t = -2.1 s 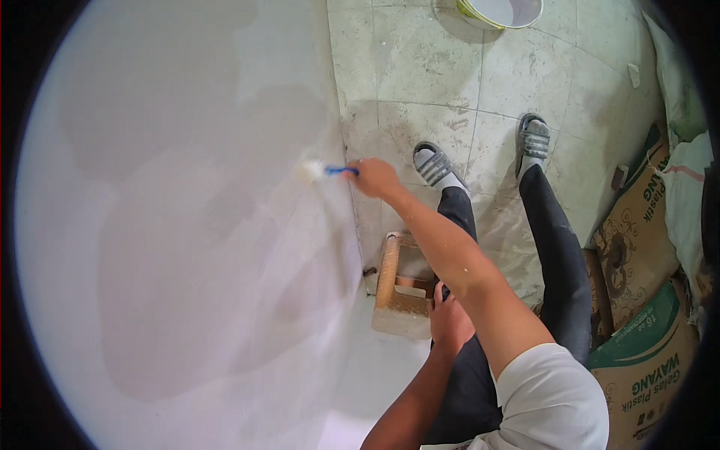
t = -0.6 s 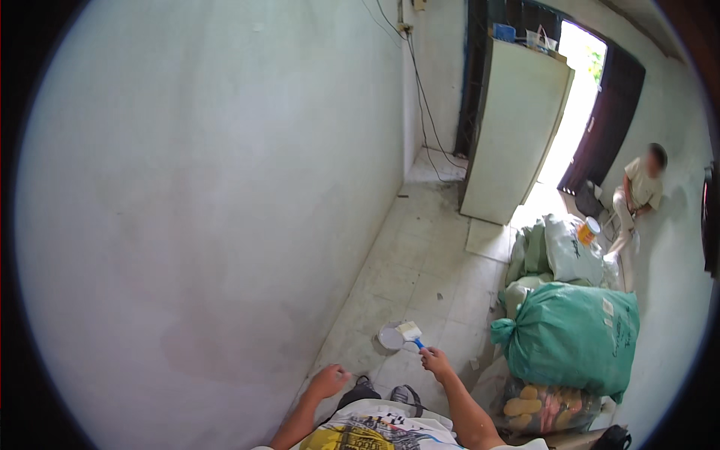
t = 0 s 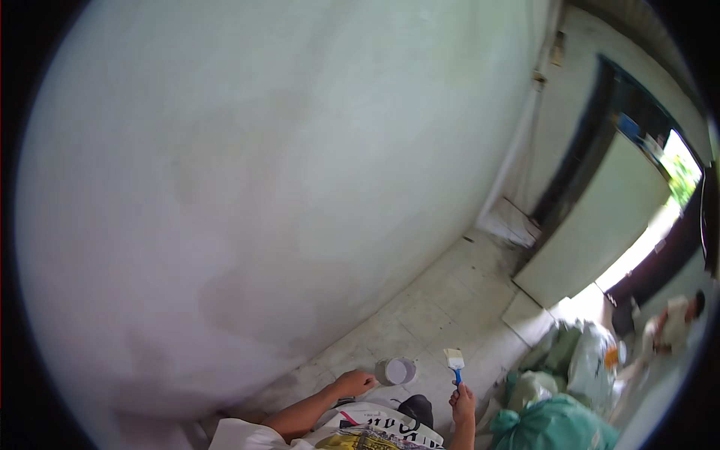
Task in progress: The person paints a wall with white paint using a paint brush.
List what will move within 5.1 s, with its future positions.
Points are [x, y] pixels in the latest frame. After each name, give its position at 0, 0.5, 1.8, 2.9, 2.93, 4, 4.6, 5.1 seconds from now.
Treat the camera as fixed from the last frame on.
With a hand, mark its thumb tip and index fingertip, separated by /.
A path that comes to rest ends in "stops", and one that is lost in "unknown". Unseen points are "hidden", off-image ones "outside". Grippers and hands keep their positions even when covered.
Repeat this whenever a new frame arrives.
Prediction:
blue-handled paint brush: [457, 370] [433, 316] [416, 356] [424, 354] [423, 355] [330, 397] [362, 420] [385, 424]
left hand: [377, 385]/[369, 384] [376, 393]/[371, 395] [470, 370]/[474, 372] [419, 395]/[415, 399] [419, 401]/[415, 405] outside outside [356, 397]/[350, 400]
right hand: [462, 382]/[454, 383] [448, 313]/[450, 317] [410, 351]/[411, 350] [427, 348]/[428, 348] [427, 349]/[428, 350] [332, 390]/[334, 390] [376, 420]/[369, 421] [399, 430]/[392, 430]

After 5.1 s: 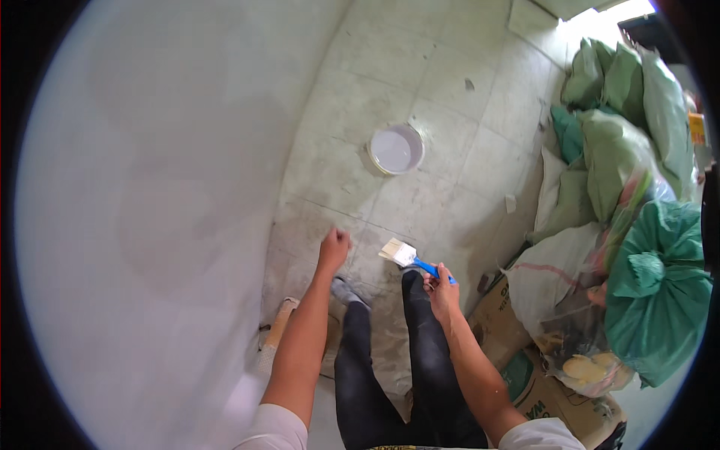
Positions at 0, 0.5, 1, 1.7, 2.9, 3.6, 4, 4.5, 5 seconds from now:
blue-handled paint brush: [416, 261] [431, 293] [398, 313] [373, 235] [374, 254] [226, 244] [213, 256] [251, 238] [203, 266]
white paint bucket: [396, 150] [392, 143] [385, 179] [366, 233] [356, 232] stops
left hand: [349, 231]/[345, 239] [378, 155]/[375, 162] [376, 195]/[374, 193] [370, 247]/[369, 248] [314, 353]/[308, 349] [302, 357]/[298, 343] [300, 354]/[295, 335] [305, 352]/[303, 347] [302, 347]/[298, 344]
right hand: [442, 264]/[430, 266] [450, 301]/[441, 300] [415, 325]/[408, 324] [378, 240]/[380, 237] [380, 265]/[383, 259] [241, 259]/[238, 250] [228, 266]/[225, 260] [257, 252]/[258, 243] [221, 283]/[212, 268]

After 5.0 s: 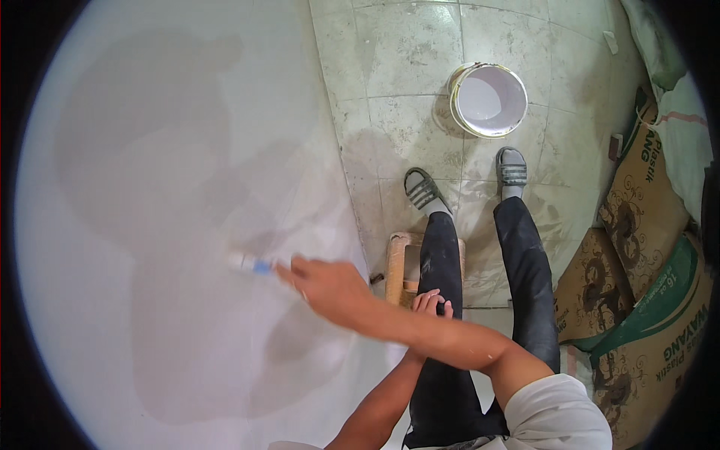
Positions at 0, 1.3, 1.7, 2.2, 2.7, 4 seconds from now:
blue-handled paint brush: [259, 267] [314, 150] [260, 259] [262, 321] [287, 242] [492, 90]
right hand: [299, 279]/[274, 262] [322, 157]/[322, 151] [287, 258]/[280, 248] [292, 310]/[277, 301] [309, 255]/[307, 245] [500, 98]/[500, 96]

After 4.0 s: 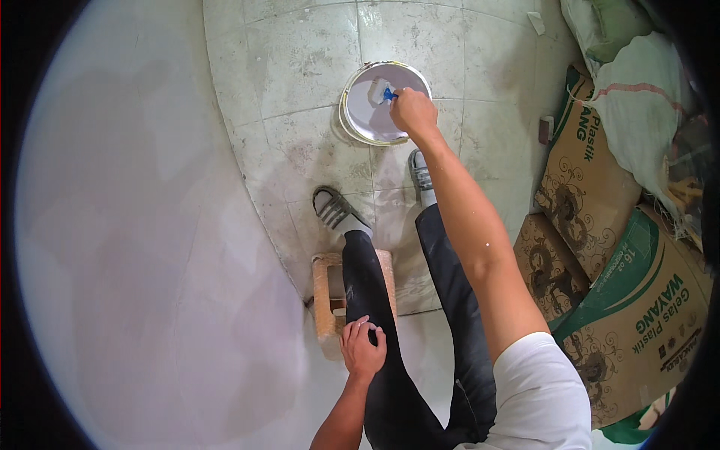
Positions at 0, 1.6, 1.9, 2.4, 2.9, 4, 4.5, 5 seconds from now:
blue-handled paint brush: [388, 94] [203, 215] [221, 173] [208, 181] [246, 137] [240, 156] [209, 231] [188, 283]
left hand: [379, 331]/[374, 330] [368, 335]/[360, 333] [369, 330]/[363, 329] [361, 332]/[355, 331] [367, 335]/[359, 329] [367, 332]/[362, 329] [361, 331]/[357, 328] [372, 331]/[365, 329]
right hand: [397, 101]/[398, 99] [220, 216]/[227, 212] [233, 179]/[238, 174] [225, 182]/[228, 179] [256, 143]/[255, 138] [250, 167]/[246, 156] [224, 231]/[222, 223] [208, 280]/[201, 272]

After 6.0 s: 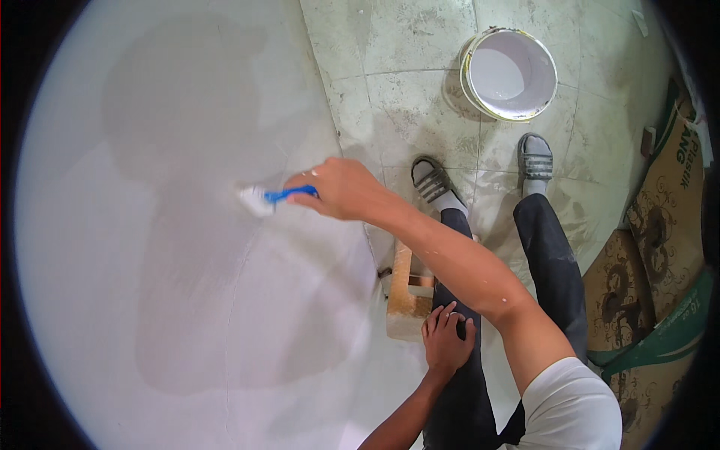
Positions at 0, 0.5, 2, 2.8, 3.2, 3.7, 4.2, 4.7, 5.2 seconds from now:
blue-handled paint brush: [271, 197] [277, 206] [301, 168] [330, 167] [538, 114] [511, 76] [506, 78] [516, 88] [506, 117]
right hand: [297, 192]/[298, 184] [305, 193]/[305, 182] [323, 172]/[327, 166] [344, 169]/[357, 170] [547, 141]/[550, 144] [518, 81]/[518, 79] [515, 86]/[516, 81] [526, 103]/[526, 95] [514, 145]/[518, 127]

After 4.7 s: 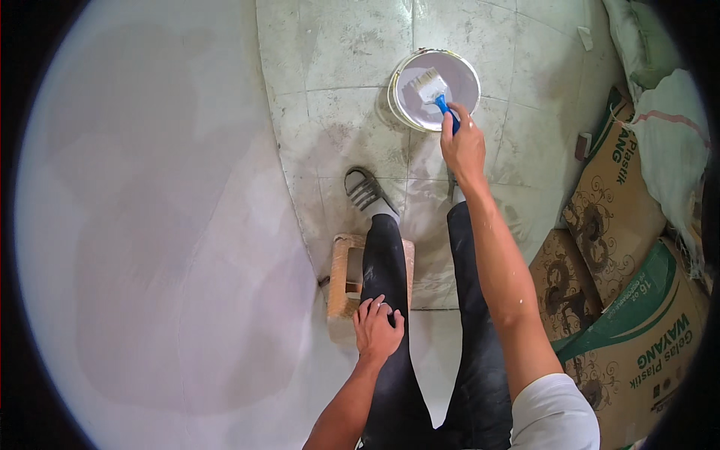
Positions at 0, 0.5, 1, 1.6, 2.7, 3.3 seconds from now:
blue-handled paint brush: [440, 101] [427, 127] [241, 236] [276, 198] [274, 150] [245, 180]
left hand: [399, 313]/[391, 313] [397, 312]/[389, 312] [394, 318]/[385, 298] [404, 318]/[394, 298] [399, 312]/[393, 308] [398, 317]/[390, 300]
right hand: [448, 114]/[450, 107] [434, 151]/[438, 135] [263, 238]/[261, 231] [282, 220]/[284, 212] [278, 162]/[280, 157] [255, 189]/[258, 186]

